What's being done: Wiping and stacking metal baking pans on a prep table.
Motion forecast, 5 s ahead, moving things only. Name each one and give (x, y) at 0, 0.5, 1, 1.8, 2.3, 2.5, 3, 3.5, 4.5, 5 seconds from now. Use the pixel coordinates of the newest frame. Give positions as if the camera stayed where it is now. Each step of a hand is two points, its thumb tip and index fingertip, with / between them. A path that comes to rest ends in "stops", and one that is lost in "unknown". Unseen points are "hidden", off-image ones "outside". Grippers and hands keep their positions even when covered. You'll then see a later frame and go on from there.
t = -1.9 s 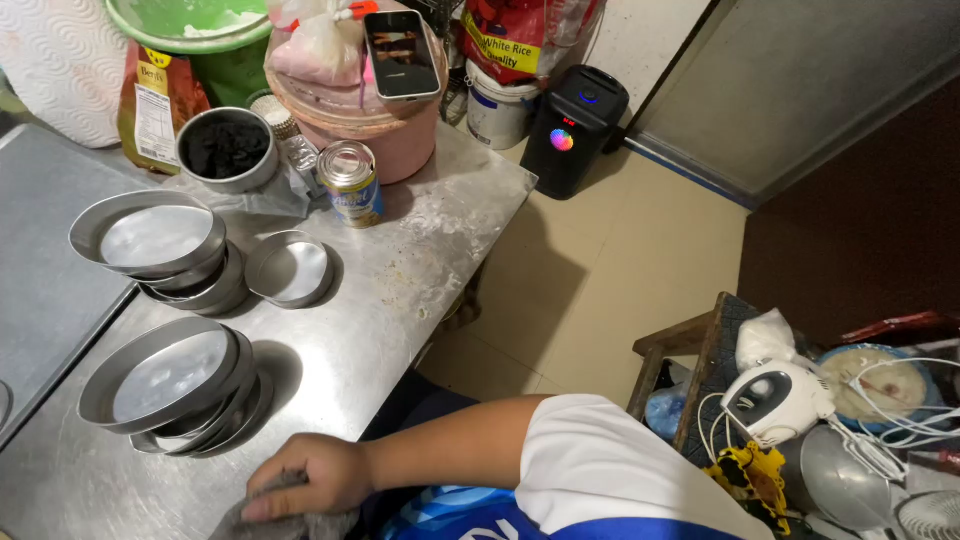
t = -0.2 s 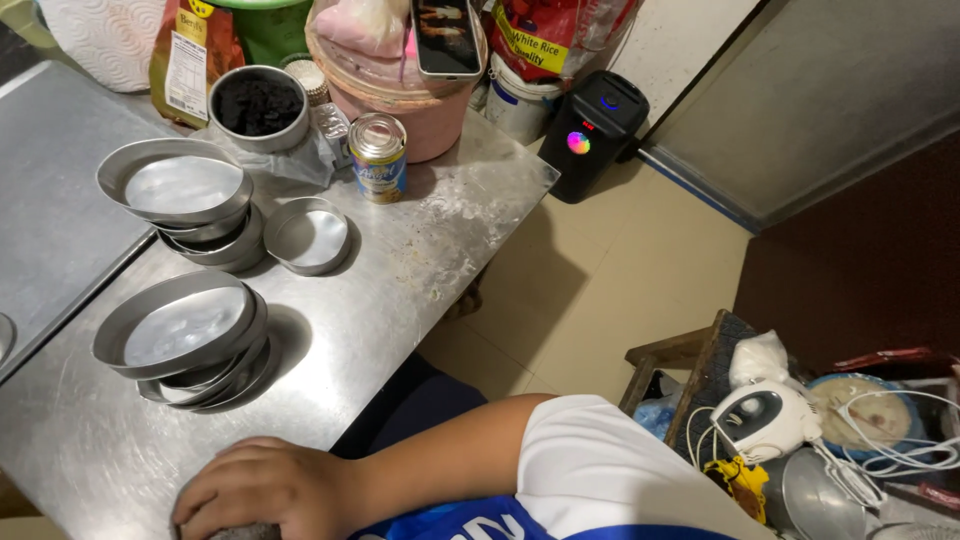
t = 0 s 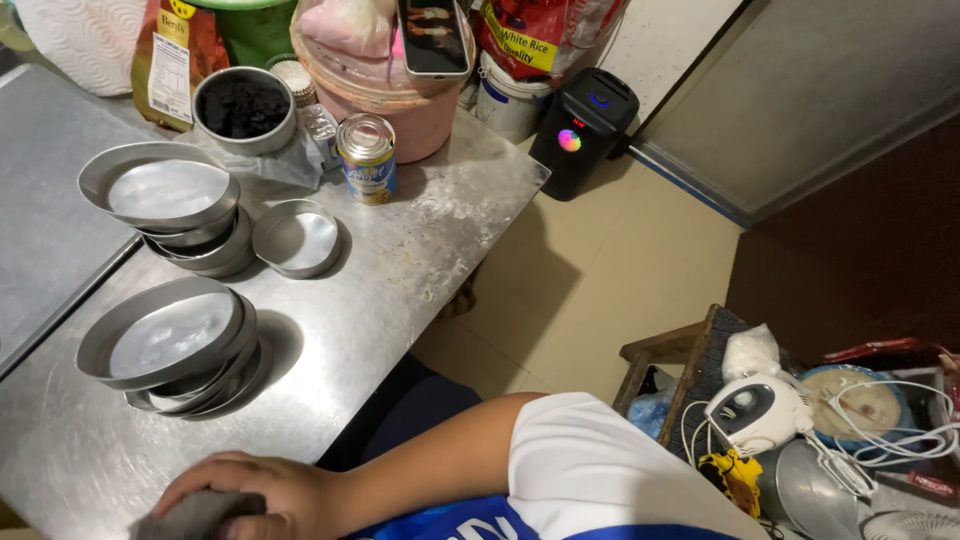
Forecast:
gray cloth: (198, 517) (188, 525) (178, 532) (260, 539) (314, 528) (229, 526) (254, 524) outside outside (320, 526)
oval metal baking pan: hidden hidden (210, 530) outside (197, 538) (208, 535) (237, 528) outside outside outside
right hand: outside/(187, 520) outside outside (285, 471)/(270, 438) (228, 430)/(213, 405) (225, 464)/(190, 427) (229, 514)/(210, 471) outside/(198, 514) (266, 526)/(239, 527) (278, 492)/(299, 481)

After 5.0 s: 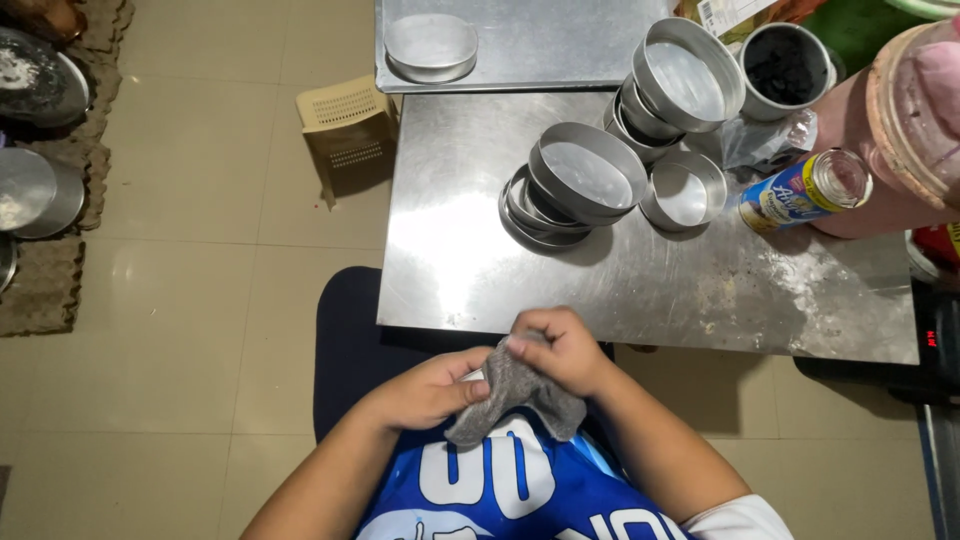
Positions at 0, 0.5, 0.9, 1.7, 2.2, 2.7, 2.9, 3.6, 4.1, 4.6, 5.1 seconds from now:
gray cloth: (514, 393) (476, 305) (488, 351) (508, 342) (512, 311) (520, 316) (519, 318) (517, 321) (520, 315) stops
oval metal baking pan: (477, 375) (455, 305) (462, 373) (382, 274) (334, 215) outside outside (443, 6) (441, 2) (440, 2) (433, 4)
left hand: (487, 382)/(517, 369) (423, 320)/(477, 303) (447, 391)/(490, 363) (505, 369)/(485, 278) (387, 248)/(289, 178) (450, 51)/outside (469, 18)/outside (476, 13)/outside (466, 4)/outside (454, 6)/outside outside
right hand: (513, 342)/(523, 349) (474, 386)/(494, 296) (509, 353)/(499, 292) (532, 305)/(503, 310) (526, 322)/(543, 320) (540, 335)/(553, 330) (540, 336)/(558, 332) (541, 346)/(559, 336) (547, 337)/(553, 329) (549, 336)/(557, 332) (551, 333)/(561, 330)

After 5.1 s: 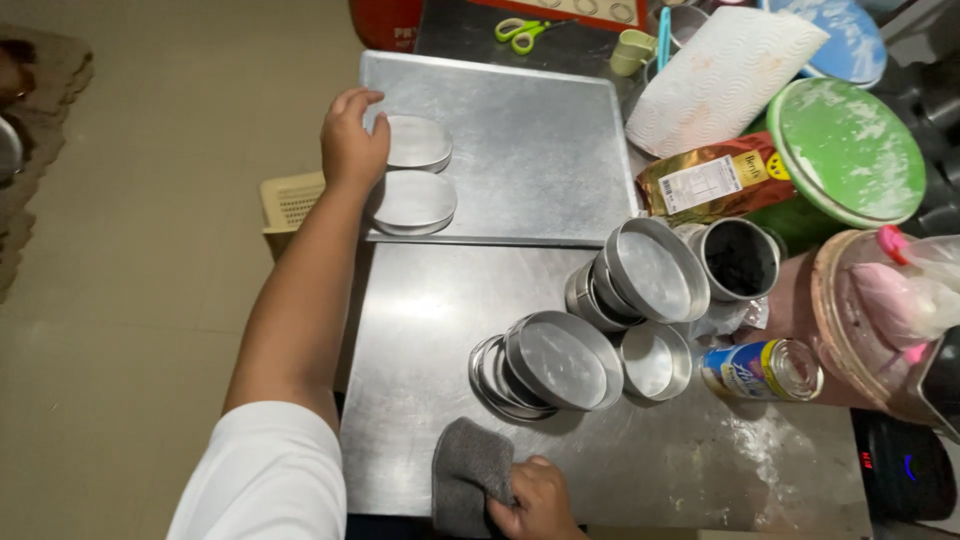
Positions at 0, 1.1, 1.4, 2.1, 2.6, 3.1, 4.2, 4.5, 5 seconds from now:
gray cloth: (471, 474) (457, 484) (455, 485) (466, 484) (367, 538) (416, 487) (444, 421) outside outside
oval metal baking pan: (562, 360) (562, 360) (562, 360) (402, 418) (400, 487) outside outside (397, 507) hidden
left hand: (383, 128)/(378, 106) (376, 198)/(333, 180) (498, 326)/(458, 232) (392, 479)/(366, 459) (391, 532)/(372, 505) outside/(399, 534) outside outside/(397, 494) outside
right hand: (497, 497)/(507, 494) (479, 497)/(495, 496) (478, 496)/(494, 494) (494, 481)/(502, 457) outside/(392, 516) (428, 521)/(436, 502) (488, 466)/(432, 457) outside outside

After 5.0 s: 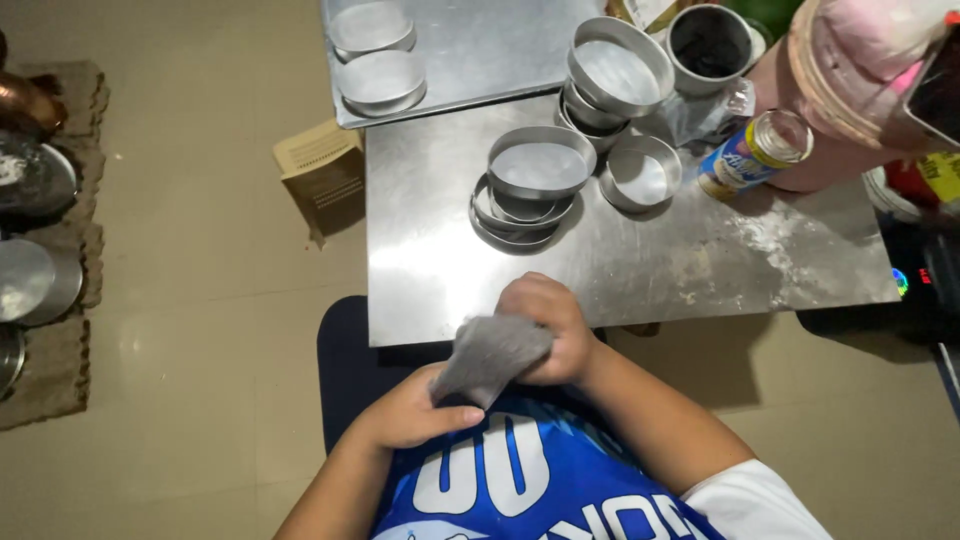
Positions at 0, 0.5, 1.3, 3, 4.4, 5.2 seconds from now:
gray cloth: (489, 357) (461, 368) (486, 318) (544, 216) (481, 325) (515, 383)
oval metal baking pan: hidden hidden (437, 257) (455, 233) hidden (473, 399)
left hand: (479, 414)/(490, 393) (475, 365)/(486, 355) (426, 344)/(457, 294) (494, 285)/(486, 262) (445, 364)/(496, 369) (478, 435)/(478, 418)
right hand: (504, 364)/(502, 311) (473, 409)/(448, 358) (483, 370)/(450, 296) (564, 223)/(569, 217) (462, 393)/(456, 358) (497, 329)/(493, 348)

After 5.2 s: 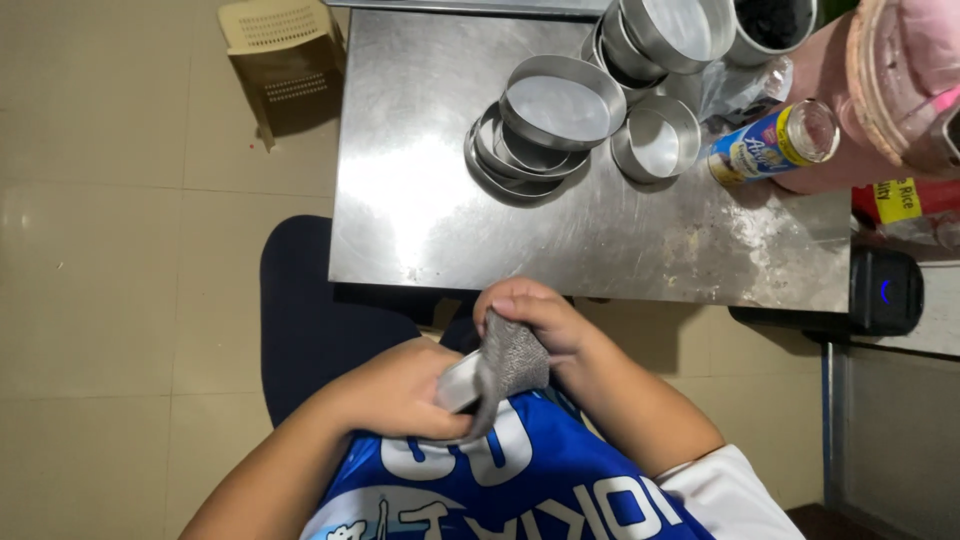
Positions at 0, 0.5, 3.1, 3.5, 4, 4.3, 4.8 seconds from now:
gray cloth: (507, 368) (515, 331) (558, 246) (554, 254) (525, 275) (461, 334) (419, 315)
oval metal baking pan: (462, 382) (470, 335) hidden hidden hidden hidden hidden
left hand: (467, 427)/(465, 404) (482, 398)/(482, 364) (264, 466)/(260, 454) (316, 391)/(305, 392) (380, 288)/(380, 277) (435, 364)/(450, 340) (354, 311)/(374, 308)
right hand: (497, 305)/(486, 323) (529, 263)/(499, 280) (611, 208)/(591, 207) (608, 213)/(585, 209) (560, 242)/(568, 260) (470, 310)/(476, 308) (439, 263)/(448, 262)

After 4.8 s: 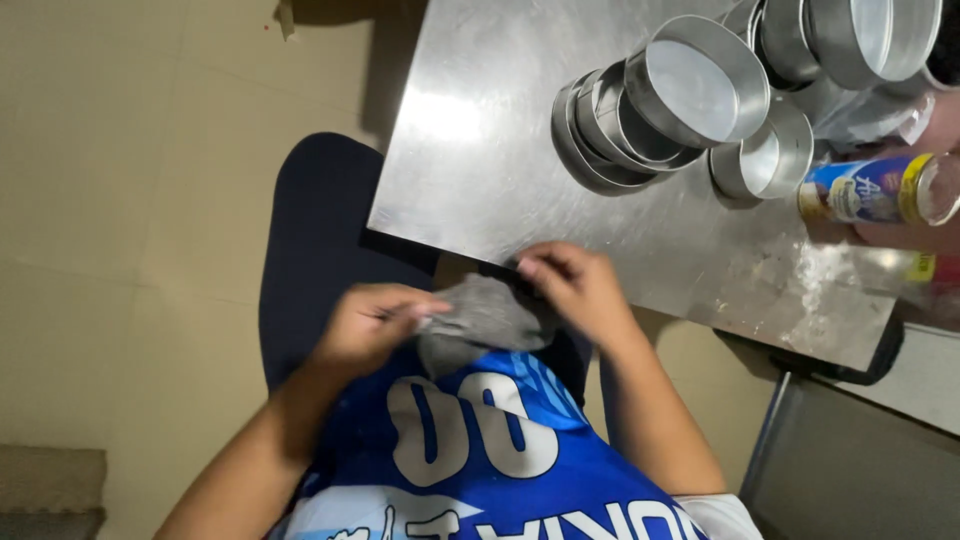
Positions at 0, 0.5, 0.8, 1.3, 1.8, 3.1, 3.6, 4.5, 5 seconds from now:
gray cloth: (483, 320) (405, 289) (408, 289) (410, 290) (413, 293) (413, 284) (417, 283) (543, 309) (568, 271)
oval metal baking pan: hidden (344, 295) (346, 292) (347, 290) (349, 293) (354, 282) (355, 278) (502, 339) hidden
left hand: (416, 305)/(435, 304) (336, 242)/(360, 255) (341, 240)/(363, 254) (340, 238)/(361, 254) (341, 239)/(363, 255) (346, 230)/(372, 247) (344, 225)/(366, 240) (508, 312)/(519, 289) (506, 301)/(525, 282)
right hand: (518, 271)/(523, 269) (488, 247)/(524, 281) (489, 246)/(528, 278) (488, 245)/(528, 277) (492, 246)/(530, 278) (522, 265)/(511, 269) (534, 242)/(526, 253) (552, 343)/(560, 285) (542, 329)/(553, 264)

